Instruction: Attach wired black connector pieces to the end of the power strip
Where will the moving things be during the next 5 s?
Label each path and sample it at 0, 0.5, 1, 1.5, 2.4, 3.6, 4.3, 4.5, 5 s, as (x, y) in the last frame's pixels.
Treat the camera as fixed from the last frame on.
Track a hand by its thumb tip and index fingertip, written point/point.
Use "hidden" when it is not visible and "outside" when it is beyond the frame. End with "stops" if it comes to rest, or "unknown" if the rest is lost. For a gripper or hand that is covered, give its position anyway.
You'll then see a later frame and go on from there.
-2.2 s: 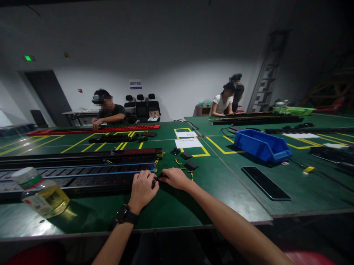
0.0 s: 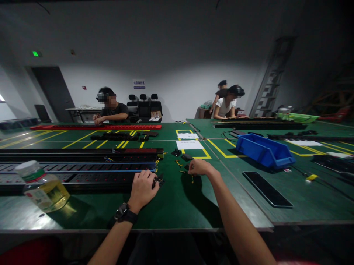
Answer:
short yellow-green wire: (192, 177) (191, 174) (183, 172) (183, 171) (193, 173) stops
left hand: (156, 181)/(156, 180) (156, 181)/(156, 180) (156, 181)/(156, 180) (156, 181)/(156, 180) (156, 181)/(156, 180) (159, 154)/(159, 153) (155, 158)/(156, 157) stops
right hand: (191, 173)/(191, 173) (193, 176)/(188, 172) (190, 174)/(186, 172) (189, 171)/(183, 171) (187, 165)/(185, 166) (158, 151)/(158, 154) (163, 164)/(159, 158) stops

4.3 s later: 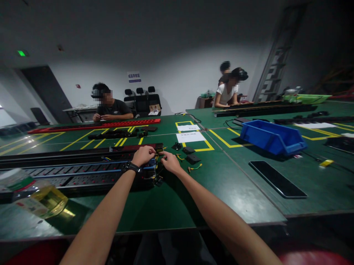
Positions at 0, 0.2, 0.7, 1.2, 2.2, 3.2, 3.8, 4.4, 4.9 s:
right hand: (162, 159)/(159, 154) (162, 160)/(158, 154) (163, 160)/(159, 155) (162, 161)/(158, 155) (162, 161)/(161, 151) (165, 162)/(165, 161) stops

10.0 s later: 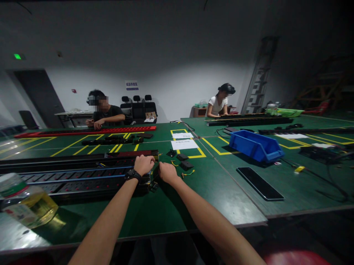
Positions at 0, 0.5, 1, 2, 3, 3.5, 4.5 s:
black connector piece: (186, 165) (186, 165) (186, 165) hidden (182, 158) (175, 152) (158, 164)
right hand: (161, 168)/(160, 168) (160, 169)/(160, 168) (161, 169)/(160, 168) (182, 154)/(181, 154) (184, 161)/(186, 162) (178, 152)/(179, 146) (161, 167)/(158, 158)

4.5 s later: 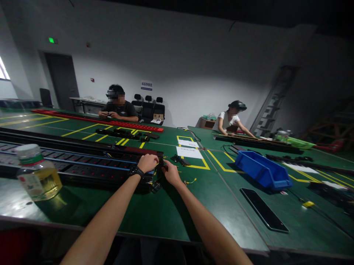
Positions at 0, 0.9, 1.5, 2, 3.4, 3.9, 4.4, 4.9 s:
short yellow-green wire: (190, 183) (190, 183) (190, 183) (190, 183) (190, 183) (190, 183) (187, 182) (183, 179)
right hand: (164, 169)/(162, 160) (161, 174)/(158, 161) (161, 176)/(159, 161) (162, 175)/(160, 161) (165, 173)/(164, 172) (165, 173)/(164, 173) (190, 177)/(183, 177) (188, 180)/(182, 181)

